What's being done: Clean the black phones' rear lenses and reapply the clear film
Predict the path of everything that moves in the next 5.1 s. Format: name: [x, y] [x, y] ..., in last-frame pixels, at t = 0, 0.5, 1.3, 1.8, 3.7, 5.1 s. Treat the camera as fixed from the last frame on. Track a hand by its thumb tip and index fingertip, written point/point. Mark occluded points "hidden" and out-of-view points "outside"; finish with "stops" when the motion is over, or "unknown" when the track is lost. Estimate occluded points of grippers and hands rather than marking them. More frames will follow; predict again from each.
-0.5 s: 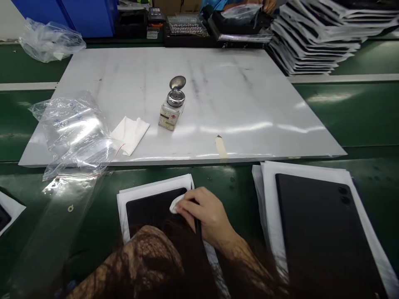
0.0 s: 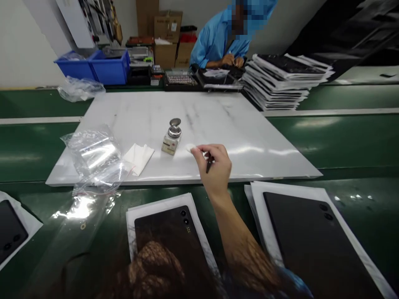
black tweezers: [209, 163] [235, 191] [245, 270] [237, 272] [246, 288] [210, 252]
small white wipe: [190, 148] [179, 127] stops
clear film sheet: hidden [170, 272] [179, 289] [182, 287] [181, 286] [176, 284]
right hand: [192, 146]/[190, 150] [231, 157]/[199, 158] [224, 282]/[226, 279] [212, 264]/[203, 255] [219, 270]/[236, 281] [197, 240]/[195, 226]

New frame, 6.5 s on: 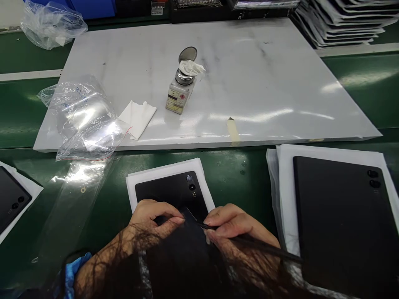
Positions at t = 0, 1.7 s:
black tweezers: [249, 242] [214, 203]
right hand: [203, 231]/[214, 238] [191, 186]/[188, 187]

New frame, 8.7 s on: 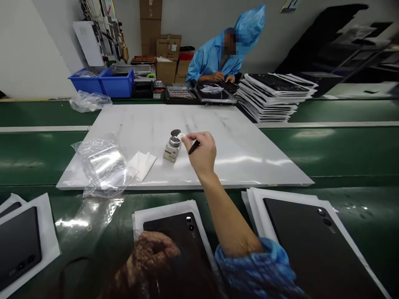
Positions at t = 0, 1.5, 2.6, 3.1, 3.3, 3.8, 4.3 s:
black tweezers: [194, 147] [231, 271] [218, 226] [219, 224] [230, 251] [225, 253] [222, 234]
clear film sheet: [171, 270] [178, 284] stops
right hand: [180, 136]/[181, 141] [199, 263]/[209, 268] [198, 215]/[205, 225] [205, 218]/[210, 226] [205, 246]/[211, 251] [202, 252]/[209, 258] [203, 227]/[210, 235]

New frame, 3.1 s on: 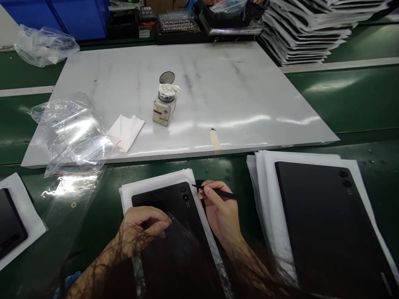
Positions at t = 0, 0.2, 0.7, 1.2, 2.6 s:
black tweezers: [218, 193] [231, 223] [224, 223] [221, 203] hidden
right hand: [203, 187]/[208, 194] [201, 219]/[208, 222] [197, 224]/[204, 227] [200, 197]/[207, 202] unknown

